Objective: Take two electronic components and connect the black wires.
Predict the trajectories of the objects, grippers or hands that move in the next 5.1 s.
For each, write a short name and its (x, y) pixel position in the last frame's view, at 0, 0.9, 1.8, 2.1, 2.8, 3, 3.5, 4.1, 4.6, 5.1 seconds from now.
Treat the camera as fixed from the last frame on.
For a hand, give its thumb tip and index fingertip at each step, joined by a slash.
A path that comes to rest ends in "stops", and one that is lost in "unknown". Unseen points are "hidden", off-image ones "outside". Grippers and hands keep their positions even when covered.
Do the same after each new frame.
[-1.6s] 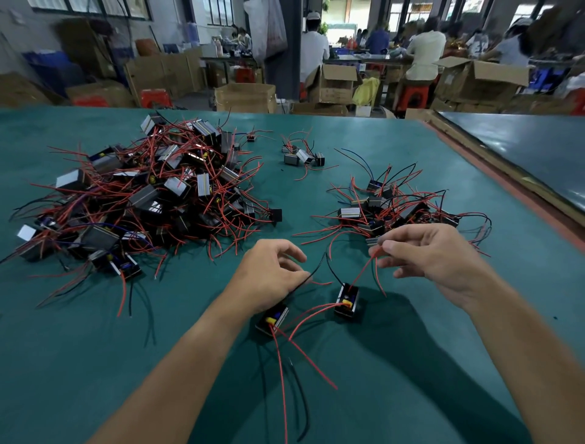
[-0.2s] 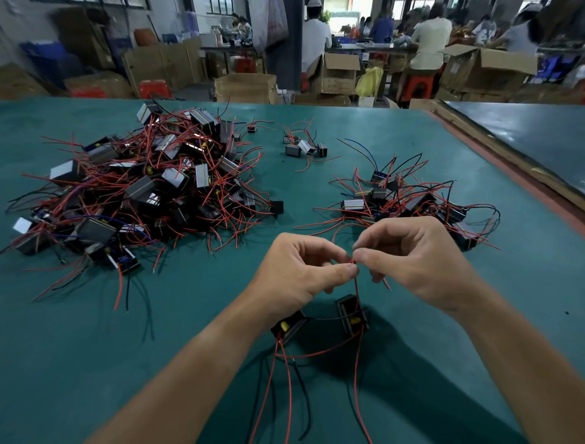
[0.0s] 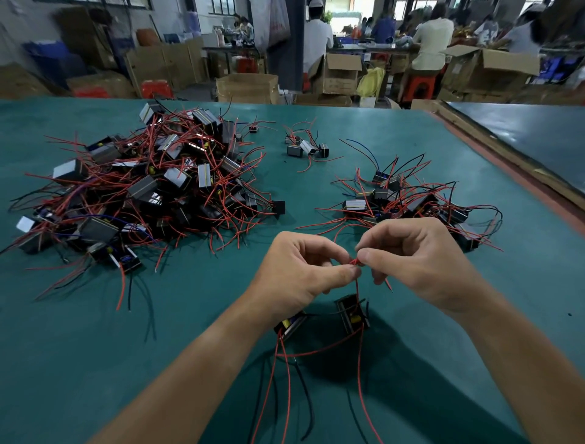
black electronic module with red and black wires: (290, 326) (289, 327) (293, 317) (294, 314) hidden hidden hidden hidden hidden hidden
black electronic module with red and black wires: (353, 313) (353, 315) (356, 320) (358, 319) (359, 320) (361, 321) (360, 322) (359, 320) (358, 322) (361, 335)
left hand: (358, 272)/(354, 269) (352, 268)/(354, 272) (349, 264)/(353, 276) (351, 271)/(354, 275) (356, 274)/(355, 284) (358, 274)/(355, 284) (359, 276)/(358, 283) (361, 273)/(356, 277) (354, 270)/(358, 278) (360, 289)/(359, 295)
right hand: (358, 253)/(359, 256) (351, 258)/(351, 260) (357, 264)/(361, 274) (357, 270)/(358, 271) (355, 267)/(364, 276) (356, 268)/(361, 274) (358, 269)/(360, 274) (355, 262)/(361, 274) (363, 272)/(362, 272) (363, 286)/(371, 288)

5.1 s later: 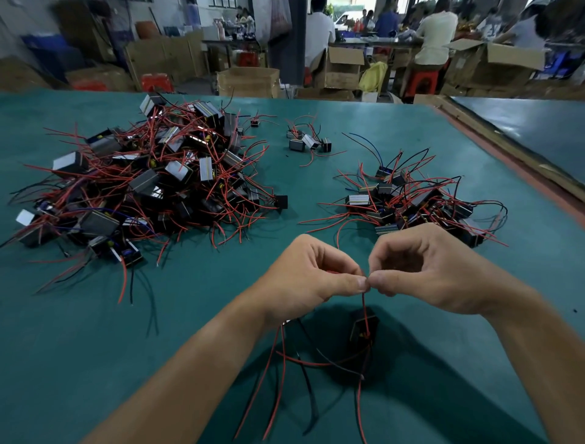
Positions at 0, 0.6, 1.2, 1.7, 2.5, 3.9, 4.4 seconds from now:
black electronic module with red and black wires: (364, 330) (361, 325) (361, 326) (361, 326) (363, 325) (418, 225) (418, 225)
left hand: (364, 284)/(363, 290) (359, 266)/(358, 279) (357, 268)/(356, 279) (354, 267)/(352, 279) (358, 272)/(359, 282) (300, 224)/(300, 230) (297, 234)/(300, 232)
right hand: (367, 280)/(375, 282) (362, 265)/(370, 273) (356, 261)/(366, 275) (356, 261)/(365, 276) (361, 267)/(374, 285) (448, 200)/(453, 183) (355, 259)/(352, 251)

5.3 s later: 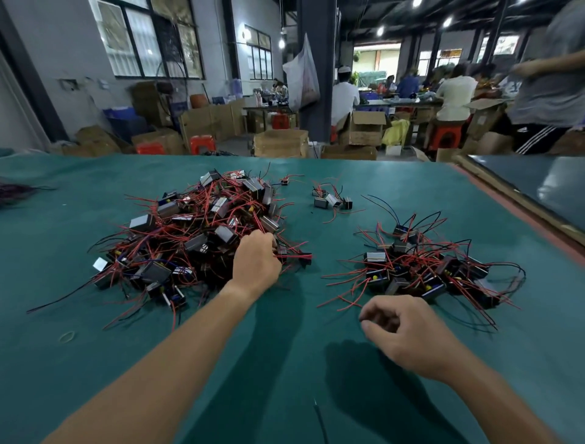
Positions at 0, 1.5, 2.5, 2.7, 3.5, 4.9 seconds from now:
black electronic module with red and black wires: hidden (369, 352) (412, 394) (407, 362) (437, 395) (419, 374)
black electronic module with red and black wires: hidden (326, 333) (319, 335) (319, 337) (318, 347) hidden
left hand: (264, 257)/(269, 251) (336, 298)/(348, 322) (317, 291)/(320, 277) (276, 271)/(278, 267) (333, 296)/(344, 306) (377, 353)/(368, 360)
right hand: (362, 325)/(366, 334) (376, 341)/(365, 329) (389, 345)/(389, 349) (398, 313)/(402, 318) (390, 305)/(378, 305) (397, 291)/(392, 292)

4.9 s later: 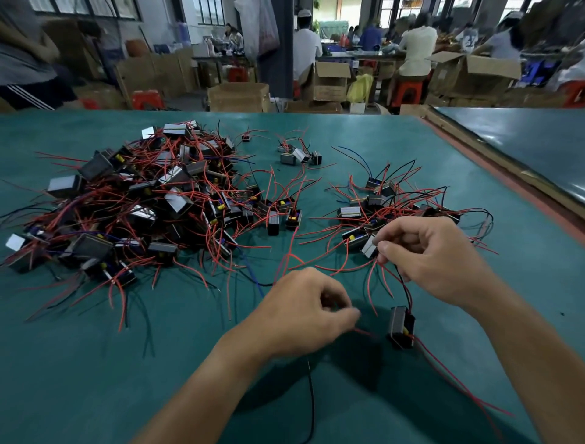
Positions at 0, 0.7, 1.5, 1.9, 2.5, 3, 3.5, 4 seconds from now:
black electronic module with red and black wires: (401, 327) (404, 336) (378, 353) (379, 354) (378, 353) (377, 352) (371, 347) (368, 340)
left hand: (358, 310)/(348, 319) (318, 273)/(352, 235) (340, 269)/(353, 273) (352, 281)/(353, 278) (347, 270)/(344, 279) (340, 275)/(344, 269) (340, 283)/(352, 277) (358, 275)/(357, 286)
right hand: (376, 244)/(372, 246) (370, 261)/(361, 265) (362, 264)/(350, 254) (361, 264)/(358, 259) (361, 269)/(358, 265) (356, 265)/(353, 262) (359, 262)/(358, 253) (356, 269)/(354, 262)

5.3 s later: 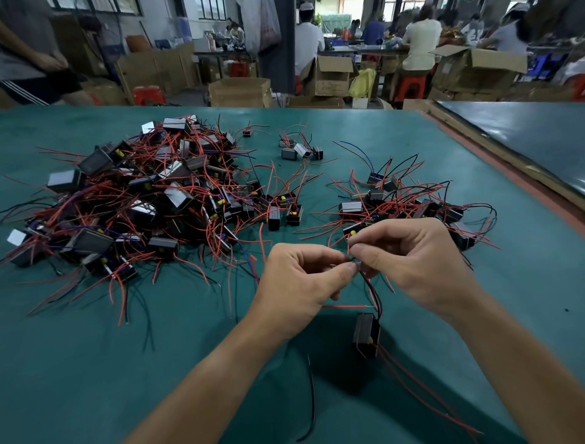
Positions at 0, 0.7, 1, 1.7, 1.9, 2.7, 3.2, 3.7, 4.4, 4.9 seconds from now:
left hand: (353, 267)/(354, 270) (359, 264)/(352, 269) (364, 268)/(344, 261) (358, 261)/(358, 269) (356, 261)/(351, 268) (356, 270)/(350, 272) (355, 259)/(354, 272) (345, 261)/(343, 270) (342, 263)/(342, 276) (340, 262)/(340, 271)
right hand: (350, 249)/(351, 247) (349, 253)/(349, 250) (348, 255)/(349, 253) (350, 253)/(349, 244) (352, 253)/(350, 250) (355, 262)/(356, 274) (350, 263)/(368, 278) (343, 265)/(348, 269) (341, 262)/(345, 263) (341, 263)/(342, 269)

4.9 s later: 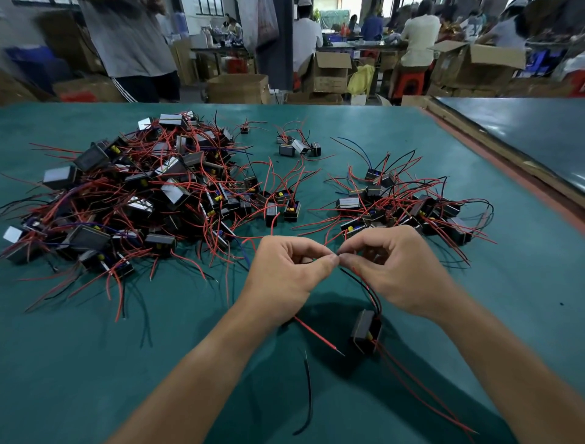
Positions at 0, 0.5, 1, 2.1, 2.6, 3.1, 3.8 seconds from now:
black electronic module with red and black wires: (367, 331) (370, 335) (368, 334) (369, 333) (368, 333) (368, 333) (373, 341)
black electronic module with red and black wires: hidden hidden (286, 321) hidden (300, 316) (301, 321) (302, 321)
left hand: (337, 256)/(336, 265) (344, 266)/(342, 275) (335, 260)/(335, 270) (338, 255)/(342, 270) (336, 256)/(335, 266) (331, 257)/(328, 253) (335, 258)/(329, 252)
right hand: (337, 258)/(338, 263) (343, 270)/(351, 280) (340, 272)/(343, 270) (353, 254)/(356, 267) (345, 267)/(348, 273) (336, 273)/(342, 267) (344, 267)/(350, 265)

